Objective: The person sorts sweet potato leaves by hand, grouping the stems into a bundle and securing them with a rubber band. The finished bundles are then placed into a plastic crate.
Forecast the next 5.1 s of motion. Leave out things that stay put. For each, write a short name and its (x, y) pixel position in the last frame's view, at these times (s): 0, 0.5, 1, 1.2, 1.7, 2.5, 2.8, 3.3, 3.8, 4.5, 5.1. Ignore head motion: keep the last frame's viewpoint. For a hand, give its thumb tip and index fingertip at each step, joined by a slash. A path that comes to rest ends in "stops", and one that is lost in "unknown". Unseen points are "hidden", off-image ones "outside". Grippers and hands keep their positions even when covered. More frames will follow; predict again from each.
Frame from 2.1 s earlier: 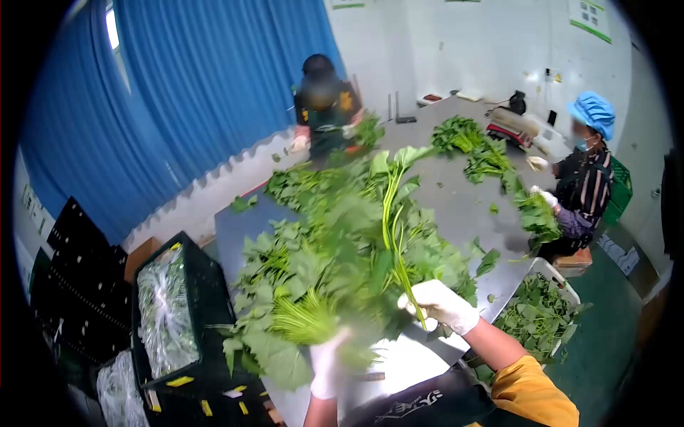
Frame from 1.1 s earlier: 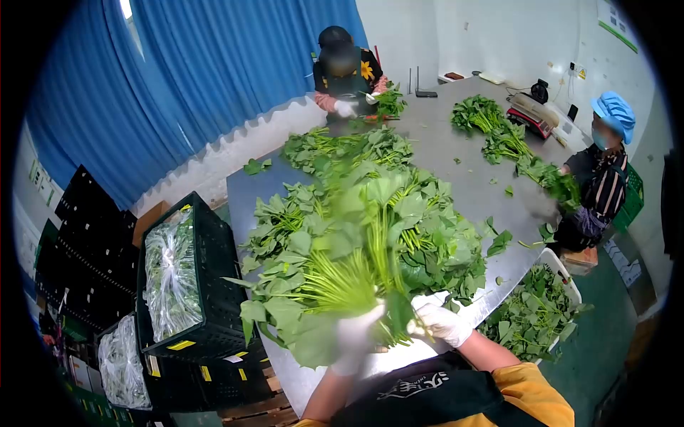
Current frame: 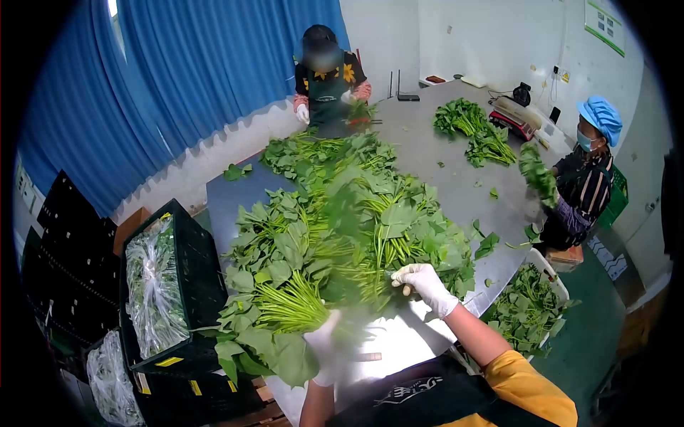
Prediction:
large bundle of sweet potato leaves: (284, 305) (287, 305) (288, 308) (297, 307) (306, 302) (300, 309) (322, 322) (303, 338) (262, 396) (346, 404) (484, 365)
small knife with wooden handle: (363, 357) (363, 357) (363, 357) (363, 357) (363, 357) (363, 357) (363, 357) (363, 357) (363, 357) (399, 351) (520, 340)
left hand: (342, 315)/(328, 303) (346, 314)/(331, 304) (340, 314)/(342, 308) (338, 314)/(338, 308) (338, 310)/(348, 305) (348, 313)/(335, 297) (376, 330)/(377, 320) (352, 358)/(342, 351) (311, 398)/(310, 391) (346, 381)/(343, 374) (500, 346)/(496, 340)
right hand: (400, 276)/(396, 279) (372, 291)/(380, 294) (376, 316)/(384, 315) (374, 321)/(386, 322) (377, 333)/(371, 316) (500, 325)/(509, 316) (402, 349)/(404, 299) (350, 376)/(346, 369) (327, 417)/(322, 411) (405, 354)/(406, 350) (520, 344)/(521, 341)

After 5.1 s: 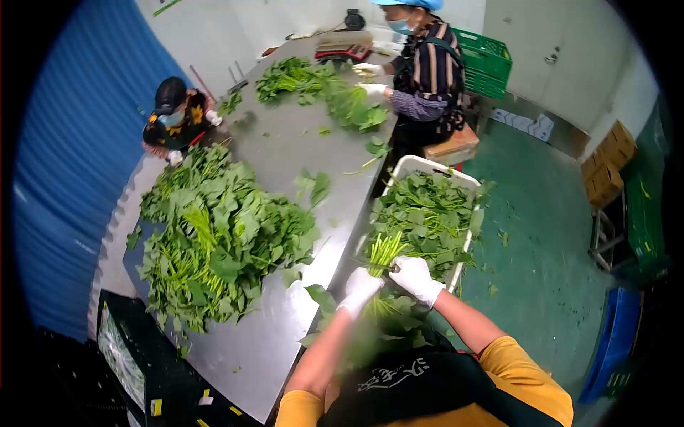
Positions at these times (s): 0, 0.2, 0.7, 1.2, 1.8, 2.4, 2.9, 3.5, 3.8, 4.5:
large bundle of sweet potato leaves: (374, 304) (392, 307) (357, 297) (299, 302) (186, 377) (156, 356) (145, 279) (275, 136) (269, 135) (267, 140)
small knife with wooden handle: (393, 267) (414, 272) (437, 272) (426, 287) (260, 342) stops
left hand: (380, 279)/(377, 274) (398, 283)/(397, 276) (389, 270)/(378, 264) (338, 280)/(328, 278) (165, 382)/(160, 388) (191, 338)/(172, 317) (180, 276)/(168, 248) (228, 329)/(217, 321) (239, 325)/(225, 313) (257, 346)/(250, 337)
right hand: (391, 273)/(394, 267) (413, 275)/(416, 273) (436, 271)/(438, 268) (421, 292)/(428, 291) (261, 341)/(258, 339) (194, 359)/(172, 321) (187, 288)/(177, 269) (290, 157)/(293, 140) (284, 157)/(286, 134) (221, 233)/(210, 196)

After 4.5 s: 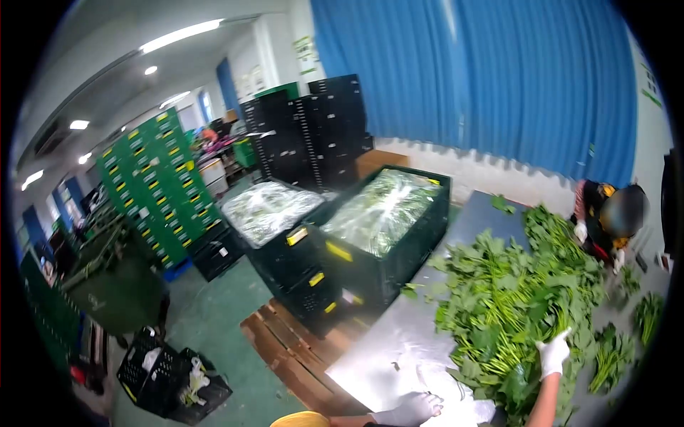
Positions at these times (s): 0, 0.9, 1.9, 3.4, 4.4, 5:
small bunch of sweet potato leaves: hidden (533, 324) (541, 325) (536, 357) (548, 333) (536, 339)
left hand: (430, 409)/(441, 403) (423, 404)/(435, 398) (455, 392)/(464, 387) (504, 386)/(510, 381) (502, 381)/(506, 373) (514, 383)/(514, 387)
right hand: (540, 346)/(575, 328) (543, 363)/(561, 344) (541, 380)/(531, 380) (495, 404)/(492, 400) (495, 389)/(497, 384) (498, 401)/(499, 396)

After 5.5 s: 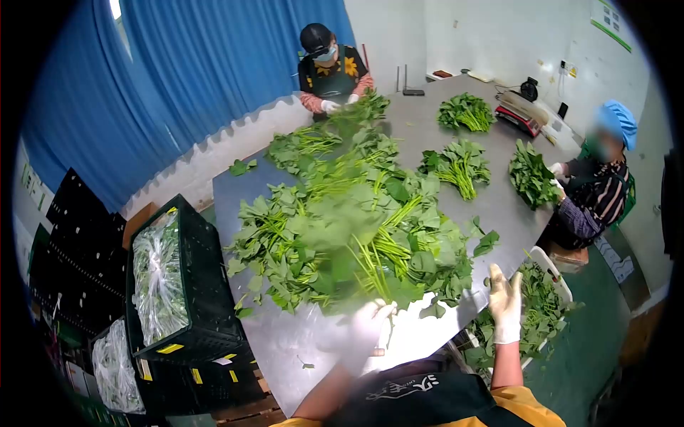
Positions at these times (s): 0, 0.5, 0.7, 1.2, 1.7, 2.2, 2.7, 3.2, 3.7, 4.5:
small bunch of sweet potato leaves: (361, 251) (391, 266) (391, 266) (398, 269) (399, 269) (304, 267) (262, 281) (273, 291) (290, 283) (278, 271)
left hand: (392, 308)/(393, 309) (393, 334)/(394, 327) (391, 334)/(390, 329) (396, 331)/(394, 327) (388, 341)/(383, 338) (330, 314)/(323, 301) (302, 307)/(305, 295) (323, 303)/(331, 297) (345, 294)/(347, 285) (315, 289)/(316, 283)
right hand: (518, 273)/(498, 265) (427, 275)/(424, 254) (424, 279)/(421, 262) (424, 292)/(421, 280) (511, 263)/(520, 258) (404, 263)/(404, 254) (407, 209)/(411, 207) (440, 212)/(429, 213) (375, 317)/(370, 313) (528, 267)/(516, 251)

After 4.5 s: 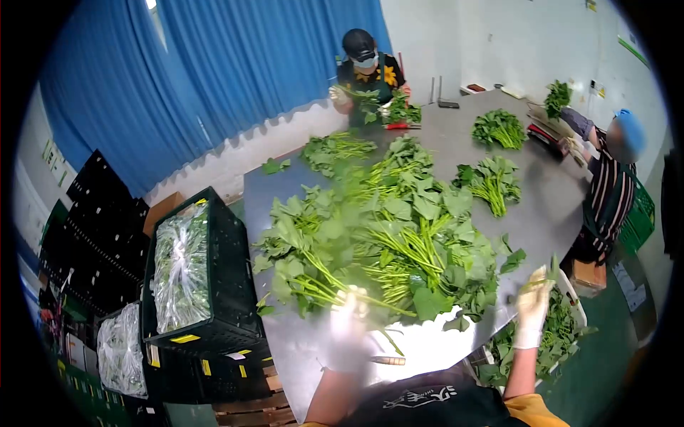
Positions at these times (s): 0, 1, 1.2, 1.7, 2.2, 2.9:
small bunch of sweet potato leaves: (315, 272) (336, 270) (345, 272) (353, 277) (363, 276) (358, 265)
left hand: (351, 293)/(353, 287) (375, 309)/(382, 300) (383, 310)/(391, 302) (387, 305)/(394, 303) (398, 312)/(406, 311) (385, 312)/(391, 309)
right hand: (554, 285)/(543, 270) (389, 326)/(385, 326) (389, 326)/(388, 322) (439, 313)/(437, 308) (416, 307)/(409, 294) (455, 271)/(453, 263)

